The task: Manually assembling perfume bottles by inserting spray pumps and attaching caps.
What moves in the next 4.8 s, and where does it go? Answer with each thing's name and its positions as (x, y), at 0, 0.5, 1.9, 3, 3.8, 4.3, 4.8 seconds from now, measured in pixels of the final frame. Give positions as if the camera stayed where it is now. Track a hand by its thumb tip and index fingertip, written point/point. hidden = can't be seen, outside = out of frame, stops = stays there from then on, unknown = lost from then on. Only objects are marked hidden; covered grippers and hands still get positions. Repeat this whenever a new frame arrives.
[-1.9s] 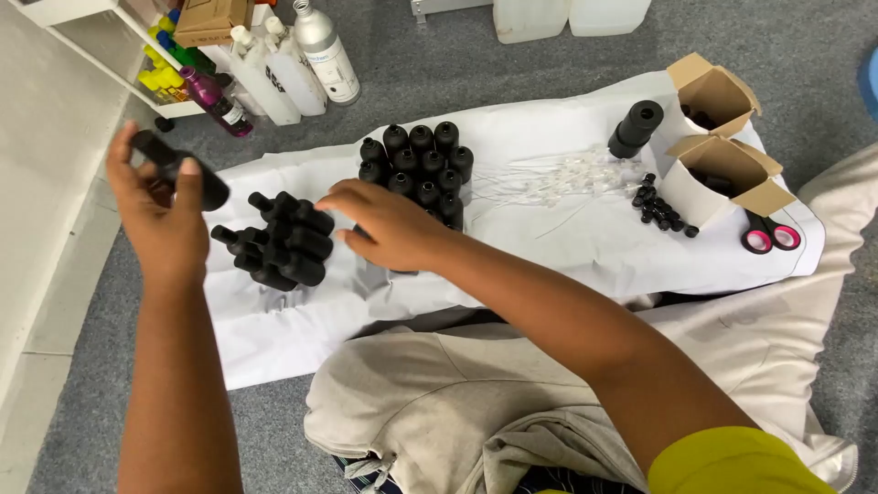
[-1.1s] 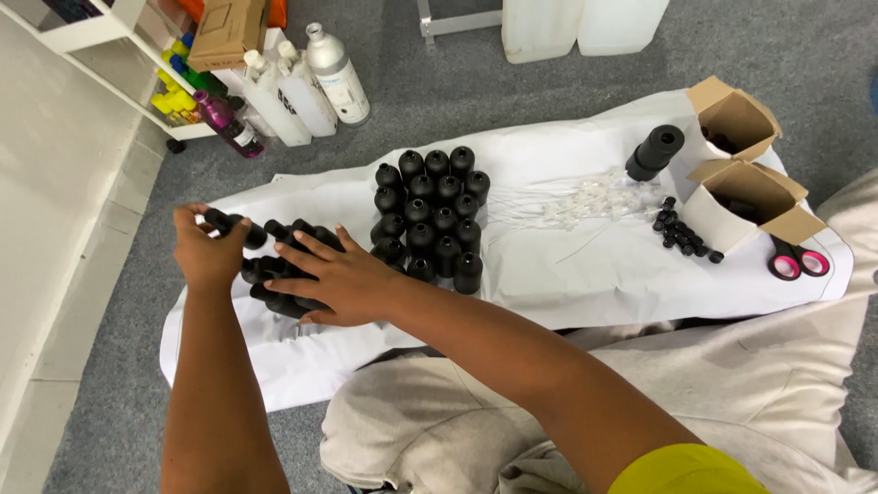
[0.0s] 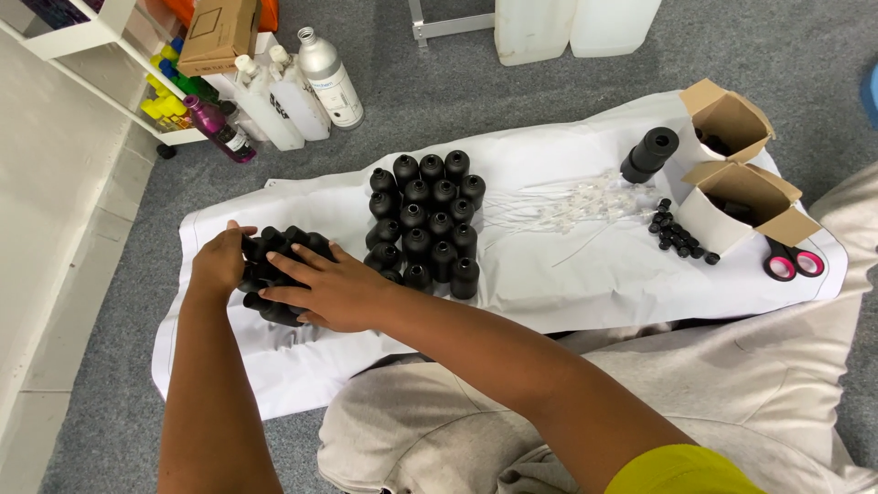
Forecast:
uncapped black perfume bottle: (472, 189) (472, 189) (472, 189) (472, 189) (472, 189) (475, 190) (497, 173)
left hand: (234, 223)/(253, 230) (245, 217)/(249, 232) (218, 218)/(244, 228) (215, 207)/(231, 209) (474, 210)/(457, 158) (481, 221)/(456, 177) (486, 219)/(457, 176)
right hand: (304, 313)/(269, 289) (304, 308)/(271, 286) (307, 316)/(270, 290) (319, 256)/(291, 233) (489, 188)/(469, 151) (483, 203)/(467, 169) (505, 182)/(503, 152)

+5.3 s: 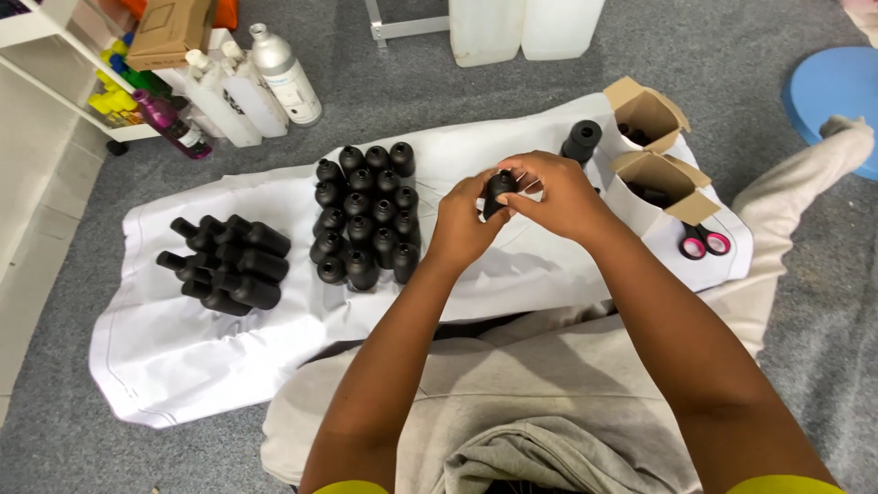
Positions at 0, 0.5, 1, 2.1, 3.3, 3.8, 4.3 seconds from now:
uncapped black perfume bottle: (498, 192) (507, 225) (509, 231) (499, 222) (500, 225) (509, 226) (509, 226)
clear spray pump with dip tube: hidden hidden hidden hidden (597, 99) (588, 112) (580, 116)
left hand: (511, 213)/(495, 171) (520, 238)/(512, 201) (517, 245)/(513, 210) (511, 237)/(492, 208) (513, 242)/(495, 213) (492, 213)/(487, 200) (496, 156)/(487, 144)
right hand: (506, 200)/(502, 166) (537, 223)/(534, 223) (518, 204)/(519, 205) (565, 209)/(569, 207) (596, 102)/(598, 89) (582, 123)/(584, 106) (573, 124)/(576, 105)

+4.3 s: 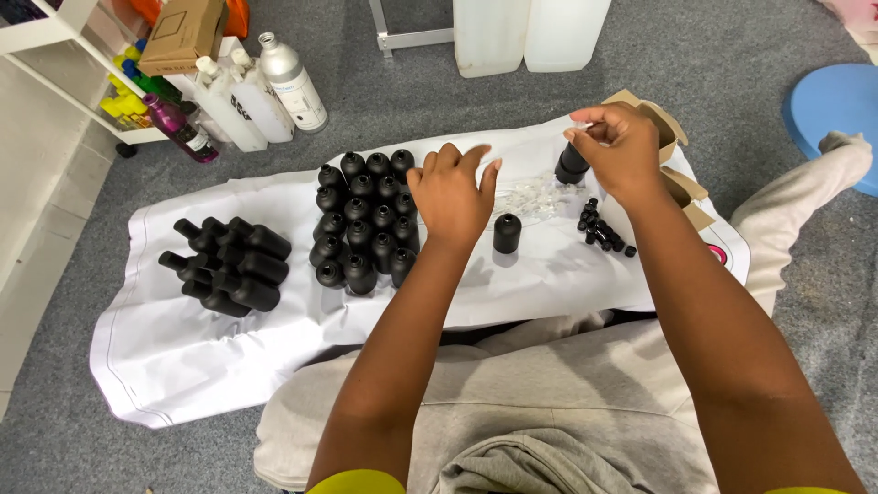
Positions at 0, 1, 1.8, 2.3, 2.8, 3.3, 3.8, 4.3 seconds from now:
clear spray pump with dip tube: (580, 126) (565, 137) (615, 117) (633, 108) (585, 117) (535, 141) (521, 161) (522, 163)
left hand: (496, 164)/(487, 153) (522, 186)/(526, 178) (505, 208)/(509, 198) (515, 252)/(507, 217) (523, 242)/(501, 216) (518, 240)/(498, 217) (518, 236)/(504, 205) (521, 230)/(516, 201)
right hand: (573, 135)/(576, 116) (579, 124)/(561, 132) (611, 114)/(596, 121) (624, 108)/(609, 109) (575, 122)/(570, 117) (535, 147)/(528, 135) (523, 169)/(513, 153) (527, 172)/(514, 154)

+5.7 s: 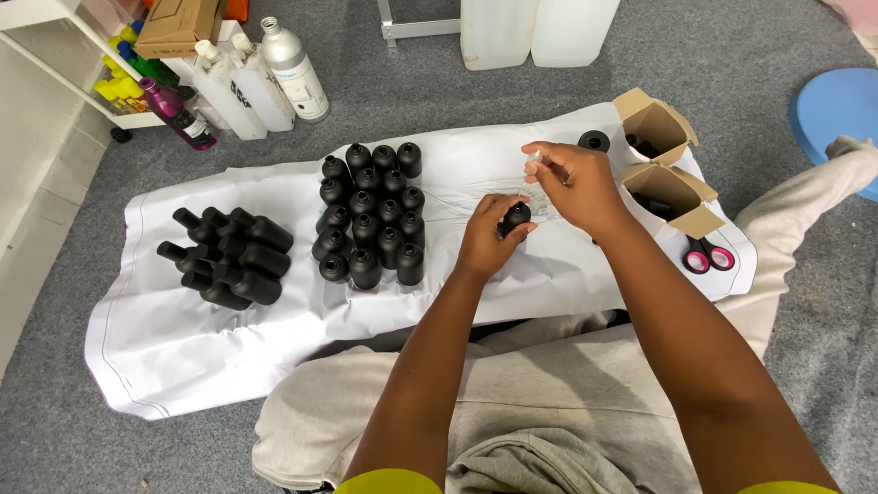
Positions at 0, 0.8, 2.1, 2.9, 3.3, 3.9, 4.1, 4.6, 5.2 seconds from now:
clear spray pump with dip tube: (535, 159) (533, 164) (531, 167) (527, 172) (526, 174) (525, 179) stops
right hand: (536, 165)/(526, 148) (533, 172)/(524, 158) (532, 176)/(522, 160) (529, 181)/(520, 164) (528, 182)/(519, 166) (529, 187)/(518, 172) stops

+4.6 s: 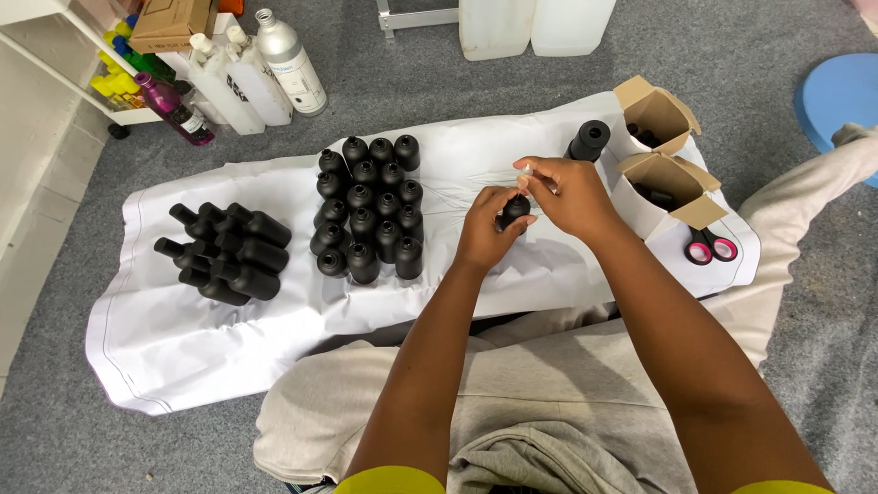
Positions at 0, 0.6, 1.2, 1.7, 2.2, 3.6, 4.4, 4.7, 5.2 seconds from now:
clear spray pump with dip tube: (525, 172) (526, 173) (524, 172) (525, 176) (523, 180) (519, 186) stops
right hand: (526, 181)/(518, 163) (524, 183)/(518, 165) (526, 181)/(520, 164) (531, 176)/(516, 167) (530, 179)/(514, 172) (523, 183)/(512, 179) (521, 189)/(512, 183) (519, 190)/(513, 188) (524, 190)/(519, 201)

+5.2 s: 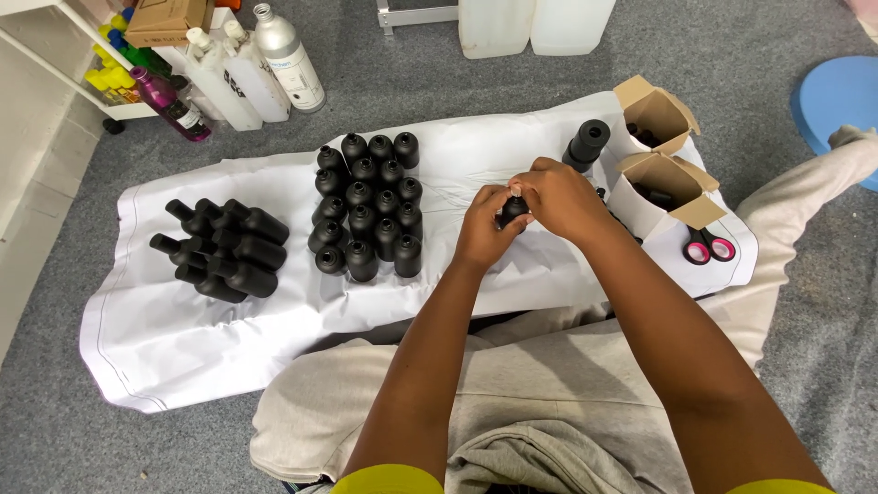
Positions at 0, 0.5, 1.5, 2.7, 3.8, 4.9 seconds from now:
left hand: (530, 218)/(520, 196) (533, 219)/(519, 197) (531, 217)/(513, 193) (533, 218)/(511, 178) (534, 220)/(519, 192) (527, 220)/(514, 195)

